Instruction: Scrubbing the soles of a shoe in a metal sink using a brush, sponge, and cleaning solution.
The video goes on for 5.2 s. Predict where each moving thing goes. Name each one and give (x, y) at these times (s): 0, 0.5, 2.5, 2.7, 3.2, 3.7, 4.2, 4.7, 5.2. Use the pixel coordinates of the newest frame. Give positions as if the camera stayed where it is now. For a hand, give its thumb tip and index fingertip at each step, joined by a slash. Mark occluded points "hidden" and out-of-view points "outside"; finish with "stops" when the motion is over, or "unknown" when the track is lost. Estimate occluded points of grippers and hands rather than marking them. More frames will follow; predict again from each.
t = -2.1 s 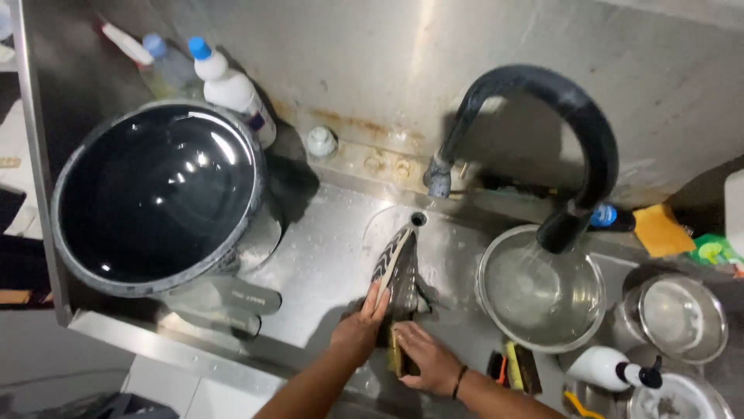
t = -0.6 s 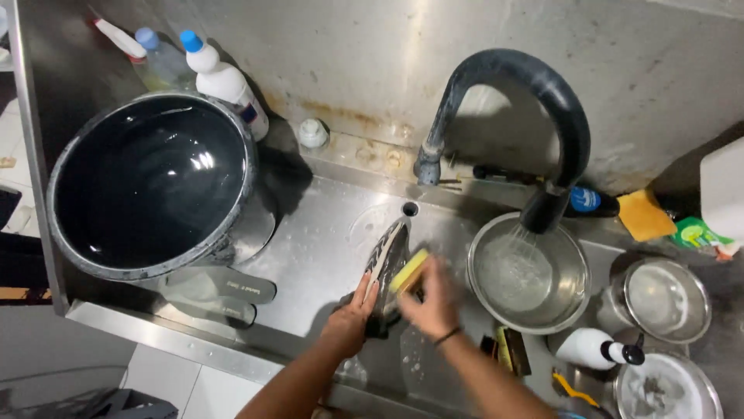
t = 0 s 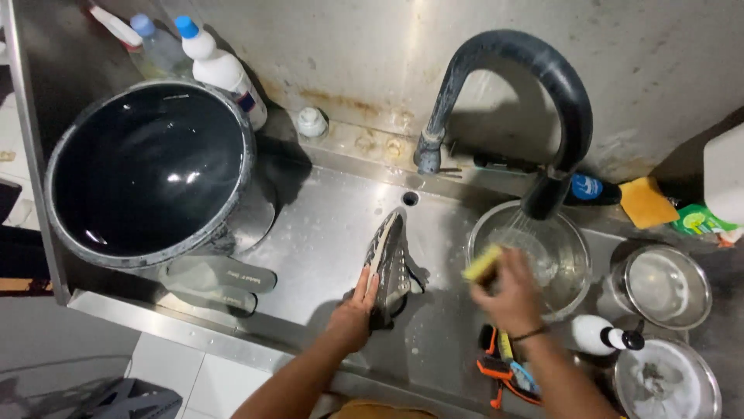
gray sneaker: (391, 268) (378, 262) (368, 280) (374, 274) (387, 263) (406, 258) (409, 272) (462, 235) (427, 247)
wooden brush with yellow bristles: (485, 265) (399, 294) (415, 296) (442, 343) (449, 353) stops
left hand: (345, 326)/(375, 280) (349, 324)/(361, 270) (341, 282)/(342, 279) (357, 299)/(349, 262) (365, 269)/(378, 245) (375, 276)/(389, 248) (390, 300)/(375, 258) (327, 301)/(312, 270) (346, 246)/(345, 241)
right hand: (473, 286)/(490, 255) (394, 323)/(400, 282) (408, 312)/(411, 304) (424, 355)/(430, 335) (489, 257)/(483, 253) (498, 254)/(491, 255) (420, 263)/(450, 229) (514, 301)/(580, 237) (458, 280)/(501, 247)

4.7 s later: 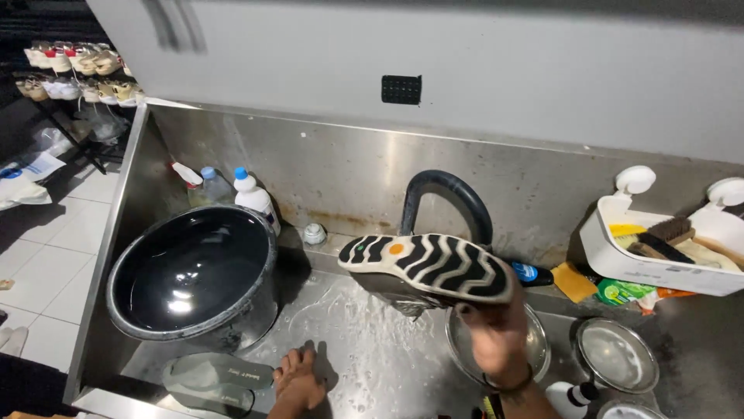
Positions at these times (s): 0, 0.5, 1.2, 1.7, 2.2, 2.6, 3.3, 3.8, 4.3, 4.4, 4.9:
gray sneaker: (424, 271) (407, 302) (372, 357) (369, 352) (374, 348) (364, 364) (373, 354) (388, 361) (390, 372) (391, 377) (391, 356)
white spray bottle with black nozzle: (568, 399) (568, 399) (568, 399) (562, 402) (565, 391) (400, 406) (421, 406) (416, 398) (427, 402) (424, 403) (422, 387)
left hand: (325, 383)/(311, 354) (343, 323)/(342, 322) (337, 341)/(344, 356) (326, 366)/(362, 402) (359, 381)/(356, 360) (340, 371)/(343, 372) (377, 391)/(386, 377) (387, 404)/(393, 394) (362, 376)/(369, 368) (373, 372)/(370, 374) (363, 364)/(370, 362)
right hand: (462, 310)/(493, 265) (432, 321)/(460, 297) (543, 386)/(539, 365) (557, 398)/(592, 384) (588, 370)/(614, 365) (393, 365)/(396, 339) (406, 375)/(409, 345) (394, 368)/(390, 340) (418, 372)/(421, 340) (421, 369)/(426, 340) (426, 348)/(433, 321)

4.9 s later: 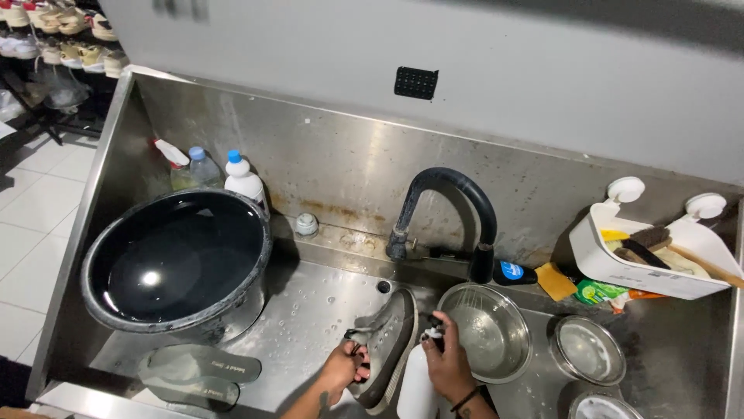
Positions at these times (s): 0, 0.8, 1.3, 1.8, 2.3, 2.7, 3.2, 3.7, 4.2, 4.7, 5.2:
gray sneaker: (386, 347) (355, 355) (367, 351) (365, 349) (359, 349) (363, 338) (354, 340) (358, 345) (356, 344) (354, 333) (355, 333)
wooden brush with yellow bristles: (484, 404) (484, 404) (484, 404) (488, 400) (497, 413) (480, 339) (383, 313) (381, 305) (372, 309) (354, 335) (356, 331)
white spray bottle with black nozzle: (418, 378) (520, 395) (549, 386) (549, 393) stops
left hand: (358, 355)/(365, 353) (335, 373)/(342, 366) (355, 347)/(339, 365) (343, 352)/(338, 364) (329, 357)/(328, 354) (356, 360)/(340, 323) (349, 376)/(326, 345) (348, 374)/(334, 344) (350, 367)/(338, 344) (350, 364)/(335, 339) (345, 369)/(335, 341)
right hand: (427, 340)/(432, 314) (543, 389)/(580, 370) (564, 376)/(591, 370) outside/(487, 409) outside/(494, 403) (472, 340)/(480, 333) (373, 320)/(379, 309) (374, 305)/(381, 299) (367, 320)/(370, 314) (348, 352)/(356, 332) (349, 352)/(344, 340)

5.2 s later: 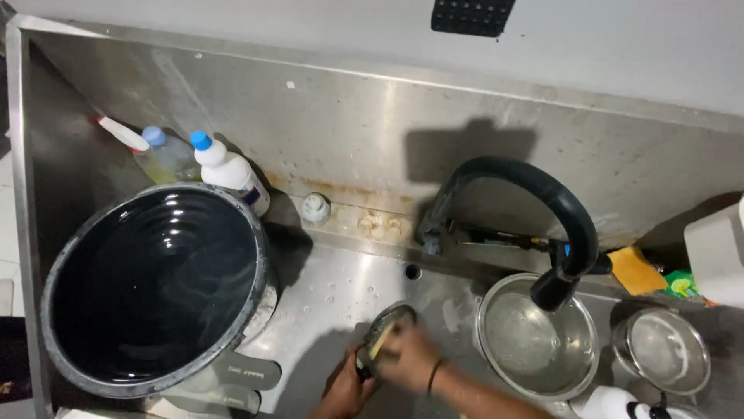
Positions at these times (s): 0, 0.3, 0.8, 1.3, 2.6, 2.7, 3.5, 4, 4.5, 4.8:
gray sneaker: (384, 335) (383, 336) (387, 342) (371, 362) (380, 358) (379, 348) (381, 354) (375, 346) (376, 350) (388, 338)
wooden brush with yellow bristles: (385, 340) (379, 339) (434, 312) (414, 354) (425, 316) (387, 354) (530, 342) (385, 343) (386, 347) (369, 370)
left hand: (375, 379)/(362, 344) (378, 379)/(365, 348) (373, 372)/(363, 341) (387, 338)/(388, 329) (384, 328)/(383, 336) (380, 329)/(383, 332) (354, 355)/(351, 355) (362, 384)/(347, 341) (377, 388)/(352, 344) (367, 385)/(357, 343)
right hand: (378, 366)/(372, 347) (376, 359)/(373, 346) (426, 332)/(432, 305) (402, 372)/(404, 351) (407, 329)/(419, 312) (384, 380)/(381, 352) (515, 344)/(532, 331) (380, 362)/(387, 351) (380, 372)/(380, 348) (363, 395)/(363, 385)

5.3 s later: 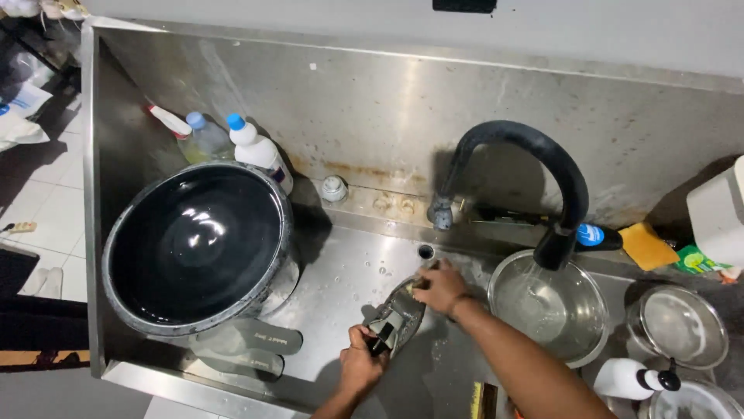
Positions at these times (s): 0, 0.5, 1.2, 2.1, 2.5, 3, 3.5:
wooden brush with yellow bristles: (422, 280) (447, 309) (408, 309) (415, 330) (422, 317) (465, 311) (404, 324)
left hand: (384, 352)/(369, 334) (390, 338)/(381, 324) (391, 342)/(391, 322) (380, 342)/(389, 319) (388, 324)/(390, 318) (385, 341)/(392, 323) (403, 322)/(395, 315)
right hand: (414, 292)/(417, 270) (444, 312)/(441, 313) (401, 315)/(404, 310) (410, 348)/(408, 334) (412, 330)/(421, 313) (452, 323)/(458, 310) (406, 337)/(402, 318)

